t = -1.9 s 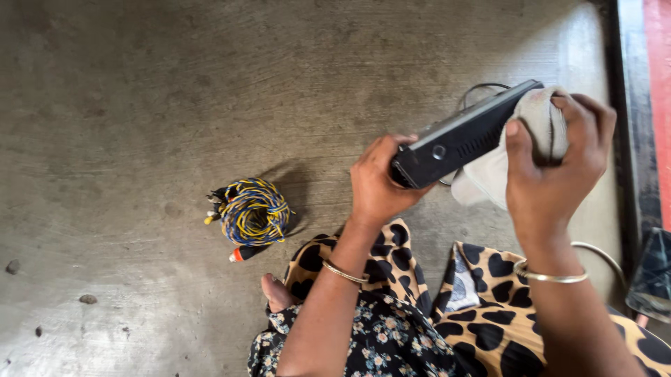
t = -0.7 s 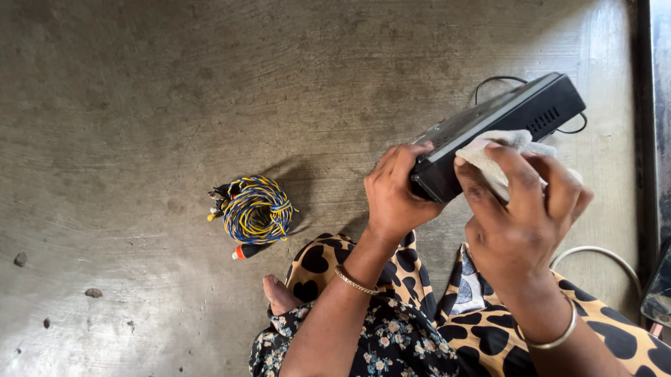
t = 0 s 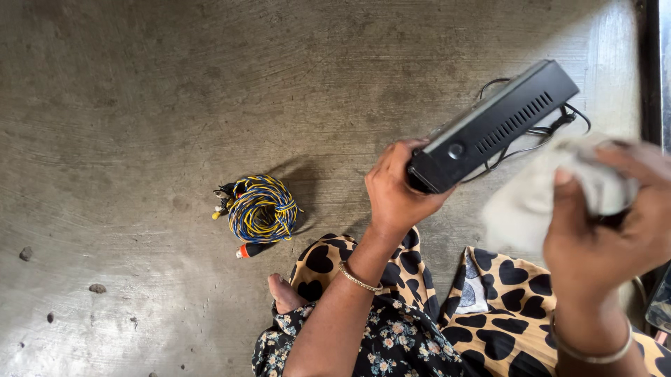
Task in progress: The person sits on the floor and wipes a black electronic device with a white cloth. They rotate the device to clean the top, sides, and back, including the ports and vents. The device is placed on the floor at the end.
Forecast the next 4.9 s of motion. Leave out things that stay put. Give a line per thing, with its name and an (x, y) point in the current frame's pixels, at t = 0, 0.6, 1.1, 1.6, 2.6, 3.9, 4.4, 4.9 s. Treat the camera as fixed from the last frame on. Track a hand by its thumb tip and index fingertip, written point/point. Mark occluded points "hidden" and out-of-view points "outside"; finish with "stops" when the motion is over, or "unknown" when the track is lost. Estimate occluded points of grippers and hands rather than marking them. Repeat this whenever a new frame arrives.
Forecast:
black set-top box with attached power cord: (493, 126) (496, 139) (493, 140) (492, 141) (497, 134) (497, 143) (497, 140) (493, 127)
white cloth: (550, 188) (530, 126) (527, 127) (553, 122) (478, 160) (457, 179) (461, 180) (446, 174)
left hand: (454, 178)/(424, 149) (448, 185)/(431, 154) (447, 187)/(429, 153) (456, 184)/(432, 150) (454, 185)/(433, 149) (450, 181)/(433, 149) (448, 176)/(430, 146) (444, 168)/(421, 145)
right hand: (553, 164)/(575, 152) (541, 144)/(517, 136) (544, 146)/(517, 125) (571, 127)/(549, 105) (488, 174)/(465, 154) (444, 184)/(439, 169) (446, 205)/(440, 193) (446, 200)/(433, 186)

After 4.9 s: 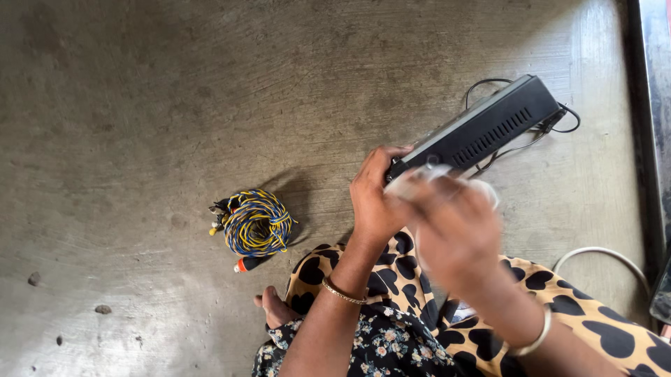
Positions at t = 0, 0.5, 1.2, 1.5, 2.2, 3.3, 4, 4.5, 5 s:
black set-top box with attached power cord: (477, 132) (433, 139) (443, 152) (460, 147) (453, 154) (424, 149) (424, 155) (423, 150) (436, 144)
white cloth: (432, 180) (548, 135) (505, 155) (430, 188) (426, 202) (454, 170) (466, 188) (460, 193) (465, 217)
left hand: (432, 173)/(408, 151) (414, 165)/(383, 146) (423, 194)/(395, 147) (425, 208)/(395, 153) (410, 166)/(389, 142) (393, 152)/(372, 138) (401, 154)/(377, 146) (406, 152)/(376, 142) (417, 164)/(389, 149)
right hand: (433, 206)/(420, 193) (578, 105)/(595, 90) (512, 128)/(529, 117) (420, 193)/(425, 186) (410, 225)/(409, 218) (456, 160)/(459, 146) (468, 176)/(481, 159) (470, 191)/(464, 164) (479, 207)/(478, 191)

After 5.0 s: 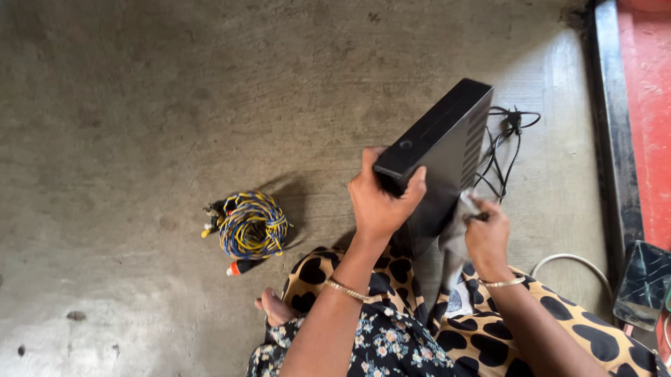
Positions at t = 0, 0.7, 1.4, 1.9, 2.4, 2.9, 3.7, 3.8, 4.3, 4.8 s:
black set-top box with attached power cord: (440, 152) (424, 161) (419, 163) (426, 158) (423, 157) (454, 121) (476, 152) (478, 153) (476, 158) (486, 153)
white cloth: (457, 225) (467, 208) (464, 223) (461, 214) (466, 168) (439, 147) (465, 137) (469, 140) (505, 147) (545, 133)
left hand: (422, 170)/(395, 156) (395, 156)/(372, 152) (386, 154)/(367, 147) (402, 161)/(372, 142) (405, 162)/(376, 141) (430, 177)/(398, 146) (452, 193)/(422, 155) (454, 194)/(425, 156) (454, 197)/(428, 160) (456, 198)/(432, 160)
right hand: (470, 215)/(470, 201) (473, 200)/(469, 183) (463, 219)/(466, 207) (460, 203)/(465, 192) (461, 164)/(466, 150) (435, 171)/(425, 163) (464, 173)/(444, 163) (474, 173)/(449, 161) (510, 147)/(488, 132) (541, 122)/(543, 113)

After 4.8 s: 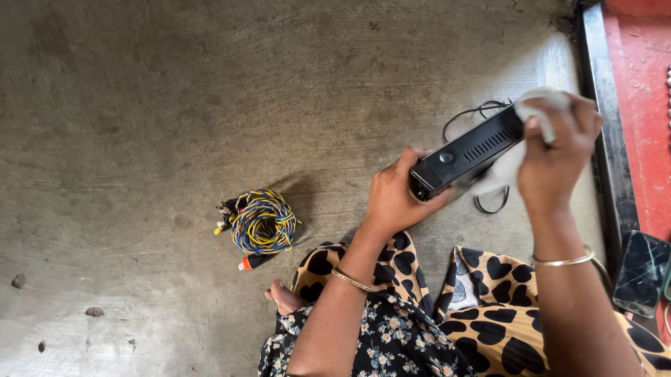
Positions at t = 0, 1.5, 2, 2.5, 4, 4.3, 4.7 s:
black set-top box with attached power cord: (476, 147) (487, 180) (491, 177) (494, 180) (489, 176) (482, 175) (482, 176)
white cloth: (529, 126) (530, 169) (450, 191) (469, 202) (422, 209) (520, 180) (506, 195)
left hand: (450, 190)/(427, 156) (435, 210)/(433, 169) (425, 209)/(429, 170) (433, 218)/(442, 176) (433, 205)/(433, 168) (429, 202)/(423, 166) (427, 203)/(422, 167)
right hand: (525, 116)/(526, 107) (541, 129)/(551, 123) (450, 217)/(448, 173) (472, 227)/(472, 193) (422, 249)/(413, 213) (502, 177)/(515, 167) (507, 179)/(511, 162)

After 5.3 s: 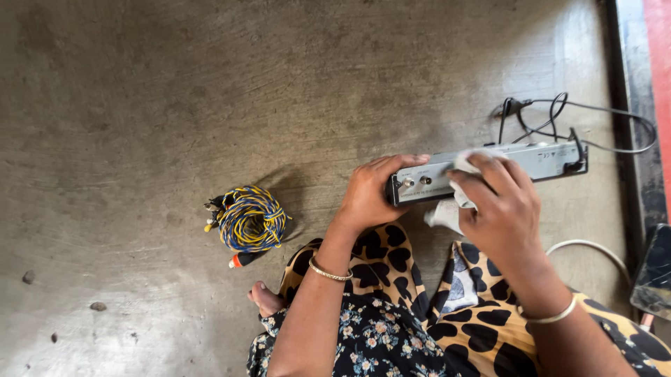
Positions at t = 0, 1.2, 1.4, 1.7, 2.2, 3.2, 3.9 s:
black set-top box with attached power cord: (484, 172) (468, 153) (457, 154) (456, 157) (456, 156) (458, 159) (469, 156)
white cloth: (461, 188) (462, 187) (562, 169) (551, 146) (602, 143) (532, 165) (476, 194)
left hand: (417, 199)/(424, 161) (403, 188)/(395, 151) (392, 186)/(380, 153) (388, 186)/(378, 155) (391, 183)/(380, 152) (396, 187)/(387, 152) (402, 187)/(391, 155)
right hand: (469, 193)/(458, 177) (476, 202)/(466, 179) (569, 155)/(571, 127) (562, 158)/(577, 115) (615, 166)/(592, 129) (535, 173)/(564, 147) (492, 174)/(489, 162)

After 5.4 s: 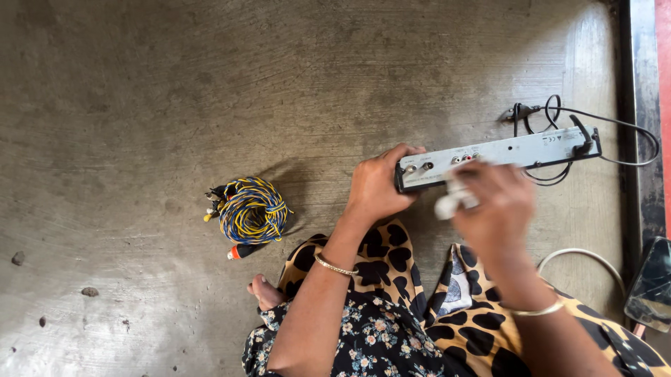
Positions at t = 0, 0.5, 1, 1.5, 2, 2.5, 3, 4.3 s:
black set-top box with attached power cord: (497, 156) (498, 155) (494, 171) (495, 169) (498, 164) (499, 160) (509, 162) (471, 145)
white cloth: (456, 195) (459, 193) (490, 170) (506, 166) (524, 166) (487, 173) (457, 188) (590, 147)
left hand: (422, 186)/(417, 155) (425, 188)/(421, 155) (416, 193)/(425, 160) (420, 190)/(425, 159) (426, 188)/(422, 157) (430, 191)/(423, 157) (431, 193)/(435, 157) (425, 174)/(390, 144)
right hand: (456, 191)/(455, 178) (464, 183)/(466, 171) (493, 168)/(487, 149) (500, 163)/(497, 150) (527, 160)/(524, 148) (493, 178)/(483, 162) (469, 195)/(457, 186) (590, 152)/(615, 127)

